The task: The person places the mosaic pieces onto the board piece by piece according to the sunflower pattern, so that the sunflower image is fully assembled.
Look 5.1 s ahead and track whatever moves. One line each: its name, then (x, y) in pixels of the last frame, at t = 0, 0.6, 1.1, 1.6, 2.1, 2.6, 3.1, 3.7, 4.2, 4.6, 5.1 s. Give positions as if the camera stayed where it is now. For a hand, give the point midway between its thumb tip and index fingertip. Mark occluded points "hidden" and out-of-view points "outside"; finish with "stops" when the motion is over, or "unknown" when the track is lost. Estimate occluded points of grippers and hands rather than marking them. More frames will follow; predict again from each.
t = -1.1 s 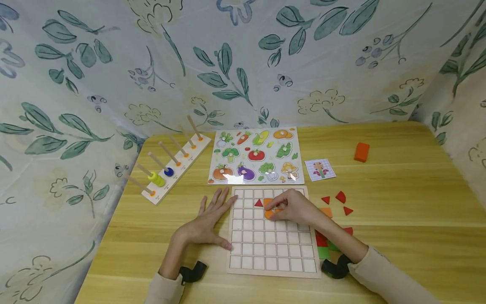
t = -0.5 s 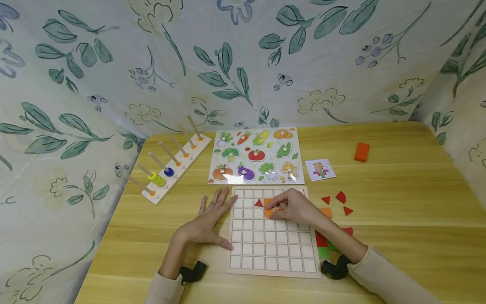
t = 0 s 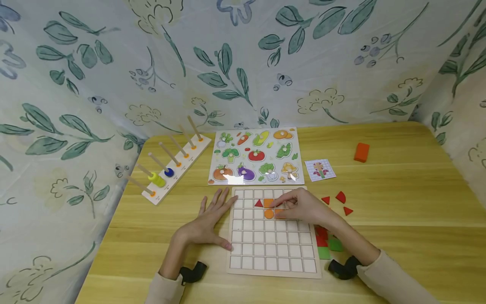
orange square tile: (327, 212) (327, 212) (326, 208) (325, 206) (300, 204) (263, 213) (261, 214) stops
right hand: (278, 213) (325, 206) (332, 210) (331, 207) (307, 206) (267, 216) (264, 216) (263, 216) (272, 212) (308, 203) (330, 205)

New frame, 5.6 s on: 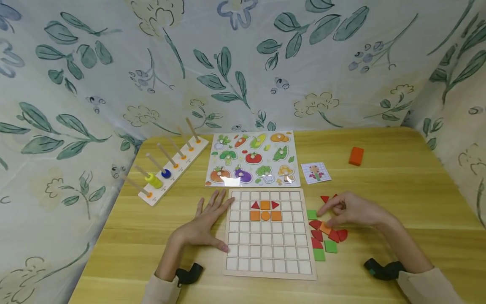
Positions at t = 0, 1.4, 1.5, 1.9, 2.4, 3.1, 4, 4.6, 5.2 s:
orange square tile: (325, 228) (325, 217) (326, 215) (322, 209) (280, 220) (268, 227) stops
right hand: (327, 222) (332, 218) (332, 216) (327, 210) (286, 222) (272, 229) (281, 223) (331, 201) (327, 203)

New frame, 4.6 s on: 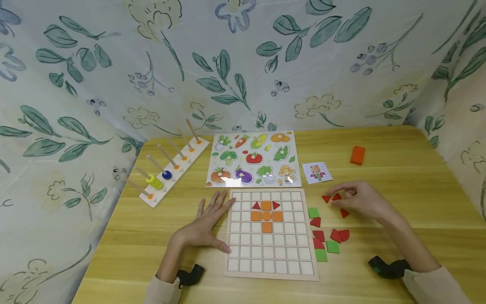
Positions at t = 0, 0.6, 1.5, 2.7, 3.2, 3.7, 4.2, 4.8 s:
red triangle tile: (327, 198) (325, 202) (323, 203) (279, 228) stops
right hand: (333, 201) (328, 203) (325, 204) (281, 231) (280, 230) (279, 228) (295, 218) (330, 217)

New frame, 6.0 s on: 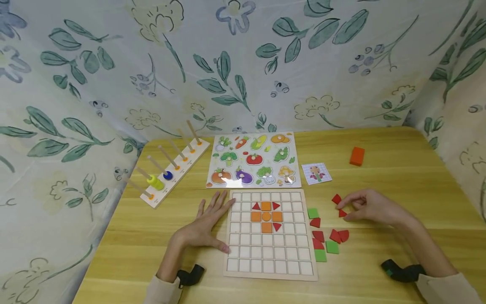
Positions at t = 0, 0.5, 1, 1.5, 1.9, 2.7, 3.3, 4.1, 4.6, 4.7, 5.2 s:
red triangle tile: (342, 214) (341, 213) (338, 211) (331, 208) (286, 217) (258, 227) stops
right hand: (345, 214) (347, 213) (342, 214) (333, 212) (291, 220) (261, 231) (260, 230) (266, 222) (293, 213) (283, 217) (263, 229)

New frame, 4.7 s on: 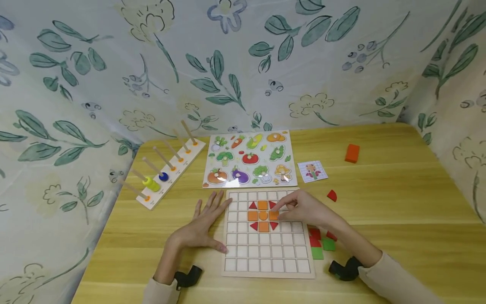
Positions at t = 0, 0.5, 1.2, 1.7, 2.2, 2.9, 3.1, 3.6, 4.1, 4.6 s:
green square tile: (309, 211) (309, 211) (309, 211) (309, 211) (309, 211) (313, 206) (311, 206) stops
right hand: (279, 216) (259, 228) (258, 227) (300, 202) (314, 211) (320, 204) (318, 205) stops

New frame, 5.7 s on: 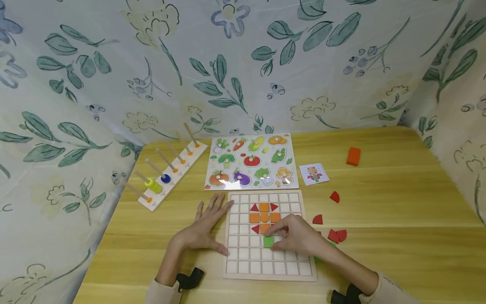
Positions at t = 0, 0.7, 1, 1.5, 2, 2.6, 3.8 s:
right hand: (271, 245) (269, 246) (269, 246) (269, 244) (269, 244) (326, 198) (328, 202)

